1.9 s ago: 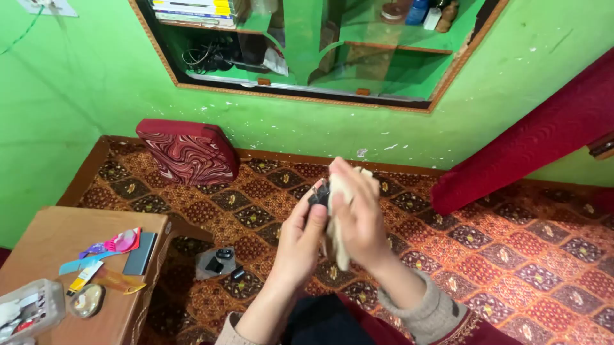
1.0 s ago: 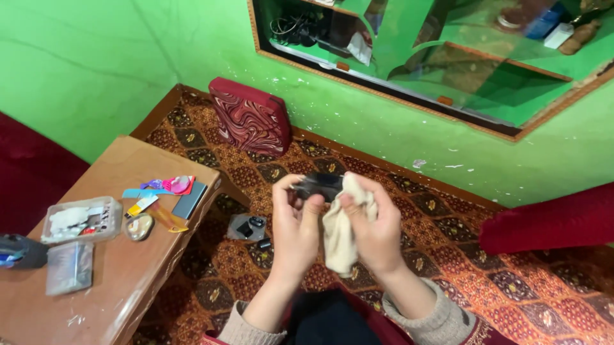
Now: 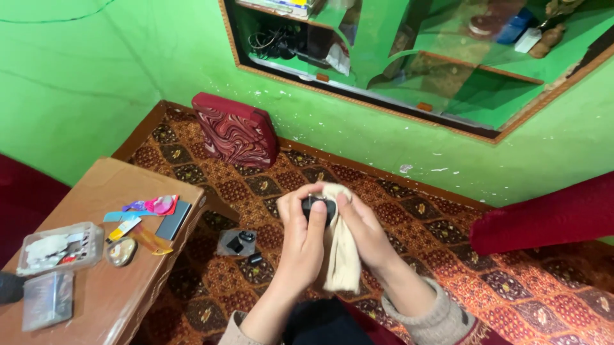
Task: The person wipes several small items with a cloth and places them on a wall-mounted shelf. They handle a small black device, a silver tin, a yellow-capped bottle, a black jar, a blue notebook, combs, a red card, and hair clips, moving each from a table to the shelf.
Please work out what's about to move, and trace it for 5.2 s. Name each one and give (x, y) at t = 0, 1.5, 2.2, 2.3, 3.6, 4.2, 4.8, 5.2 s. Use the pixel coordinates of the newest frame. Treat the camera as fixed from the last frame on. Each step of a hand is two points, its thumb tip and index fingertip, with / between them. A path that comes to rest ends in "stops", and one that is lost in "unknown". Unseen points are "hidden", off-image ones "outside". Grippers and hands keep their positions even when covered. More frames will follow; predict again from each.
cream cloth: (342, 244) (458, 124) (491, 98) (487, 98) (391, 139) (260, 204) (161, 235) (149, 207)
small black bottle: (319, 207) (439, 90) (508, 57) (505, 55) hidden hidden hidden hidden
left hand: (316, 206)/(320, 189) (435, 98)/(440, 66) (441, 75)/(439, 68) (439, 75)/(435, 70) (339, 150)/(335, 143) (213, 276)/(205, 271) (86, 322)/(86, 318) (62, 333)/(61, 331)
right hand: (338, 197)/(319, 186) (450, 98)/(450, 91) (501, 60)/(508, 66) (498, 59)/(504, 67) (382, 110)/(387, 110) (230, 189)/(233, 185) (127, 241)/(129, 235) (141, 243)/(116, 254)

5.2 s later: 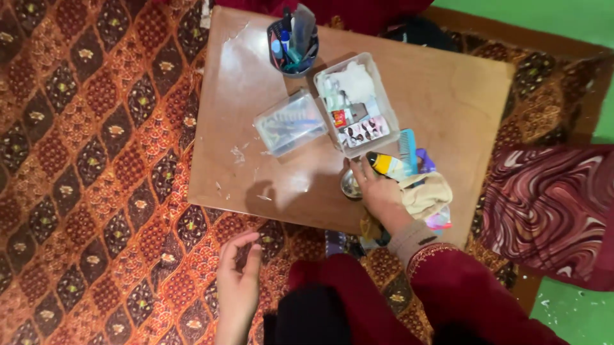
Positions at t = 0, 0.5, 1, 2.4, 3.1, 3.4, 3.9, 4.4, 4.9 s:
cream cloth: (425, 195) (406, 203) (463, 272) hidden outside hidden outside outside hidden
heart-shaped silver tin: (352, 183) (325, 199) (363, 234) hidden outside outside outside outside outside
left hand: (256, 247)/(258, 237) (272, 221)/(278, 210) (349, 212)/(388, 183) unknown
right hand: (371, 187)/(352, 160) (335, 230)/(319, 172) (492, 247)/(502, 153) unknown

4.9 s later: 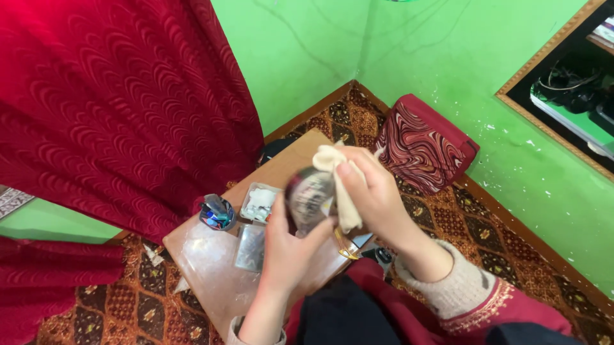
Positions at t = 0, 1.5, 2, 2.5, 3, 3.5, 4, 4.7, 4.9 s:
cream cloth: (341, 190) (353, 227) (486, 259) outside outside outside outside outside outside
heart-shaped silver tin: (311, 198) (318, 212) (433, 248) outside outside outside outside outside outside
left hand: (335, 220)/(312, 192) (290, 203)/(299, 180) (433, 235)/(452, 228) outside outside outside outside outside outside
right hand: (341, 166)/(327, 150) (366, 184)/(356, 172) (503, 231)/(488, 216) outside outside outside outside outside outside

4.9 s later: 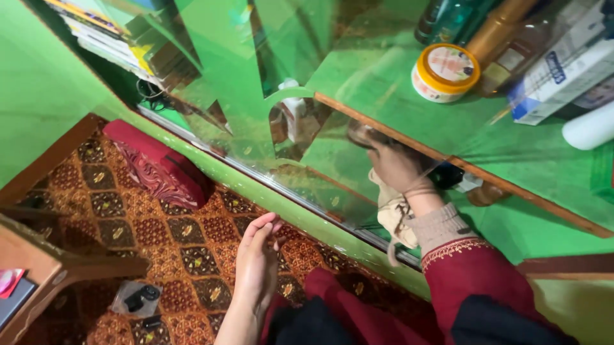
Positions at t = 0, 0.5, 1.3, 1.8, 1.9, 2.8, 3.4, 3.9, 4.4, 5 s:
cream cloth: (395, 216) (405, 225) (66, 320) outside outside outside outside outside outside outside
heart-shaped silver tin: (365, 135) (368, 120) stops
left hand: (270, 225)/(273, 216) (240, 240)/(244, 230) outside outside outside outside outside outside outside outside
right hand: (370, 154)/(365, 143) (434, 180)/(432, 171) (35, 269)/(32, 263) outside outside outside outside outside outside outside

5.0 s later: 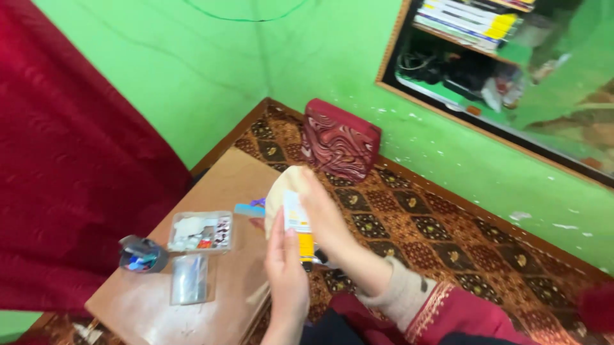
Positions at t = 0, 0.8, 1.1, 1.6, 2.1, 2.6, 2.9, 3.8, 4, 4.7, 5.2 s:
cream cloth: (281, 192) (540, 201) outside outside outside outside outside outside outside (423, 226) (372, 253)
white and yellow tube: (299, 225) (502, 199) outside outside outside outside outside hidden hidden hidden hidden
left hand: (292, 232)/(282, 211) (493, 200)/(502, 194) outside outside outside outside outside (611, 170)/(610, 165) (532, 212)/(529, 205) (391, 309)/(386, 303) (334, 288)/(332, 287)
right hand: (299, 195)/(304, 172) (543, 246)/(523, 221) outside outside outside outside outside outside outside (414, 212)/(406, 212) (364, 243)/(362, 243)

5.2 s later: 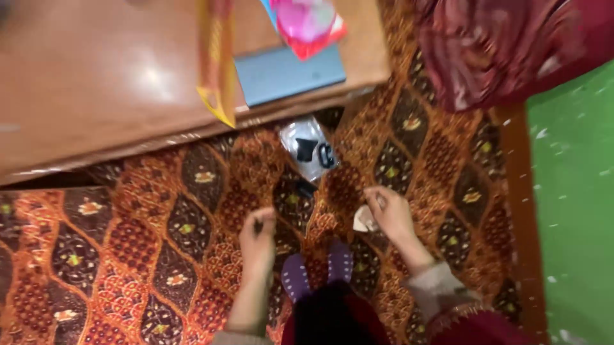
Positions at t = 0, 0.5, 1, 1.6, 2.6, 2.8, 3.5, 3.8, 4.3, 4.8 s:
cream cloth: (365, 218) (357, 206) (378, 190) (360, 216) hidden hidden hidden hidden hidden hidden
glossy black oval case: (325, 155) (325, 155) (324, 159) (349, 186) hidden hidden hidden hidden hidden hidden
small black cap-like piece: (306, 189) (306, 191) (343, 161) (362, 185) hidden hidden hidden hidden hidden hidden
clear plastic packet: (308, 147) (308, 147) (300, 150) (332, 169) hidden hidden outside stops
flat black flared piece: (305, 149) (305, 149) (296, 154) hidden outside outside hidden hidden hidden hidden
left hand: (270, 212)/(270, 207) (290, 178)/(291, 175) (328, 165)/(315, 161) (357, 199)/(349, 183) unknown
right hand: (368, 196)/(366, 192) (314, 193)/(317, 193) (344, 172)/(351, 165) (355, 197)/(362, 174) unknown

